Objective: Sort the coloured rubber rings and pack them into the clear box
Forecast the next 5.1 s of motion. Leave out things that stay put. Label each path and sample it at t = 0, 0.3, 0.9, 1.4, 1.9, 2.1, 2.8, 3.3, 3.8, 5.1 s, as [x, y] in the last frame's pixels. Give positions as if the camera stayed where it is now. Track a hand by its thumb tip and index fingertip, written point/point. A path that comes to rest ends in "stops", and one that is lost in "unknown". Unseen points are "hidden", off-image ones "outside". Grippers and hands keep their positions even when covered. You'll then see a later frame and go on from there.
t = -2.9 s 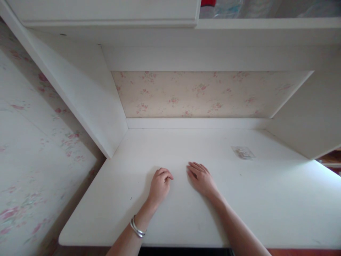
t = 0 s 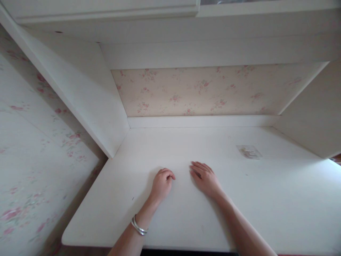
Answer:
clear plastic box: [249, 151] [249, 151] [249, 151] [249, 151] [249, 151] [249, 151] [249, 151] [249, 151] hidden [180, 165]
clear plastic lid: [249, 150] [249, 150] [249, 150] [249, 150] [249, 150] [249, 150] [249, 150] [249, 150] hidden [181, 162]
left hand: [168, 178]/[175, 180] [169, 177]/[175, 179] [169, 177]/[175, 179] [169, 177]/[175, 179] [169, 177]/[175, 180] [169, 177]/[175, 180] [169, 177]/[175, 180] [167, 174]/[172, 172] [169, 176]/[173, 174] [183, 175]/[177, 157]
right hand: [193, 171]/[189, 167] [193, 171]/[189, 166] [193, 171]/[189, 167] [193, 172]/[189, 167] [193, 171]/[189, 166] [193, 171]/[189, 167] [193, 171]/[189, 166] [206, 161]/[202, 158] [240, 151]/[245, 146] [183, 169]/[179, 162]

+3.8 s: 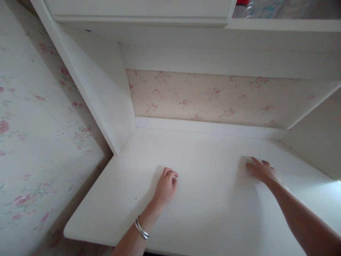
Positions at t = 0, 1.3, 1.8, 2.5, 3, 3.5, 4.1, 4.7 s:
clear plastic box: hidden [189, 170] [189, 171] [165, 144] [175, 149] [188, 156] [198, 165] [195, 167]
clear plastic lid: hidden [190, 167] [196, 163] [200, 161] [201, 162] [205, 160] [201, 164] [198, 165]
bunch of coloured rubber rings: hidden hidden [186, 172] [160, 146] [164, 146] stops
left hand: [174, 179]/[178, 177] [188, 180]/[183, 161] [192, 178]/[181, 161] [159, 147]/[161, 135] [153, 143]/[163, 132] [186, 162]/[174, 146] [199, 177]/[187, 157] [196, 178]/[187, 158]
right hand: [246, 162]/[252, 157] [190, 174]/[185, 167] [201, 164]/[196, 161] [200, 164]/[195, 161] [200, 165]/[195, 161] [203, 165]/[200, 158] [195, 172]/[193, 162] [193, 173]/[192, 162]

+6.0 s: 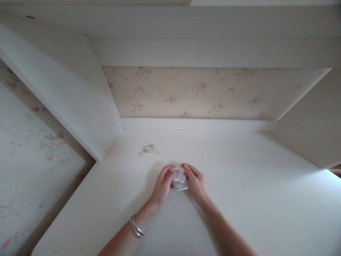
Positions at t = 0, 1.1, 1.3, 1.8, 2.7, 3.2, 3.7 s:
clear plastic box: [180, 179] [179, 180] [178, 180] [177, 184] [180, 168] [177, 166] [176, 166]
clear plastic lid: [181, 181] [180, 182] [179, 182] [178, 186] [180, 170] [178, 168] [176, 168]
left hand: [174, 171]/[175, 168] [174, 170]/[175, 169] [173, 169]/[174, 169] [175, 170]/[175, 172] [175, 170]/[173, 182] [173, 169]/[171, 179] [176, 171]/[173, 182]
right hand: [185, 166]/[181, 166] [184, 167]/[181, 167] [182, 168]/[179, 169] [180, 170]/[177, 172] [192, 163]/[186, 160] [184, 168]/[181, 162] [185, 169]/[180, 163]

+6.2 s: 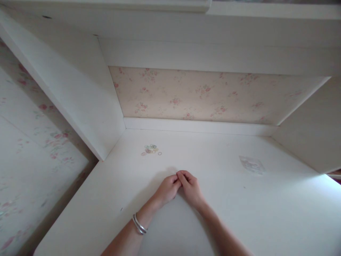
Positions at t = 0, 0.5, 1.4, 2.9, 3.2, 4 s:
bunch of coloured rubber rings: [151, 149] [151, 149] [151, 149] [190, 170] [183, 166] [183, 166]
left hand: [184, 179]/[187, 184] [185, 181]/[190, 183] [185, 182]/[187, 189] [189, 163]/[189, 160] [170, 169]/[170, 169] [169, 174]/[171, 175]
right hand: [179, 173]/[175, 176] [181, 175]/[177, 178] [182, 174]/[178, 178] [202, 165]/[196, 168] [207, 164]/[201, 166] [191, 176]/[189, 178]

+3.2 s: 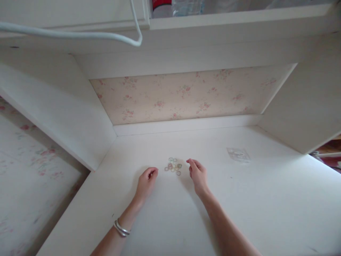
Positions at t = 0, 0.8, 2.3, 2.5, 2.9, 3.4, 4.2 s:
left hand: [157, 170]/[158, 170] [155, 175]/[159, 175] [159, 177]/[161, 178] [159, 178]/[162, 178] [160, 179]/[162, 179] [160, 179]/[162, 179] [158, 176]/[161, 176]
right hand: [190, 160]/[186, 163] [178, 174]/[177, 176] [176, 178]/[174, 179] [176, 179]/[173, 180] [182, 175]/[179, 172] [181, 168]/[180, 169] [172, 179]/[170, 180]

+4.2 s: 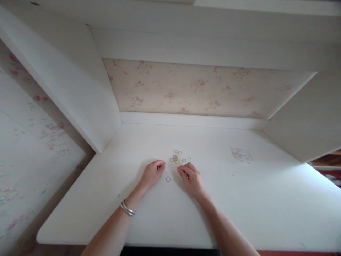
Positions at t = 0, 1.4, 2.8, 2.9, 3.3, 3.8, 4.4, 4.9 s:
dark rubber ring: [184, 161] [184, 161] [184, 161] [184, 161] [185, 163] [180, 168] [172, 175] [168, 177]
left hand: [164, 165]/[167, 165] [164, 165]/[167, 166] [184, 158]/[185, 159] [179, 162]/[179, 162] [170, 176]/[172, 178] [169, 179]/[172, 180] [163, 170]/[165, 172] [163, 172]/[165, 175]
right hand: [180, 169]/[177, 169] [172, 180]/[168, 182] [193, 161]/[190, 160] [190, 164]/[185, 160] [189, 164]/[186, 165] [188, 164]/[186, 166] [174, 174]/[171, 176] [171, 178]/[168, 180]

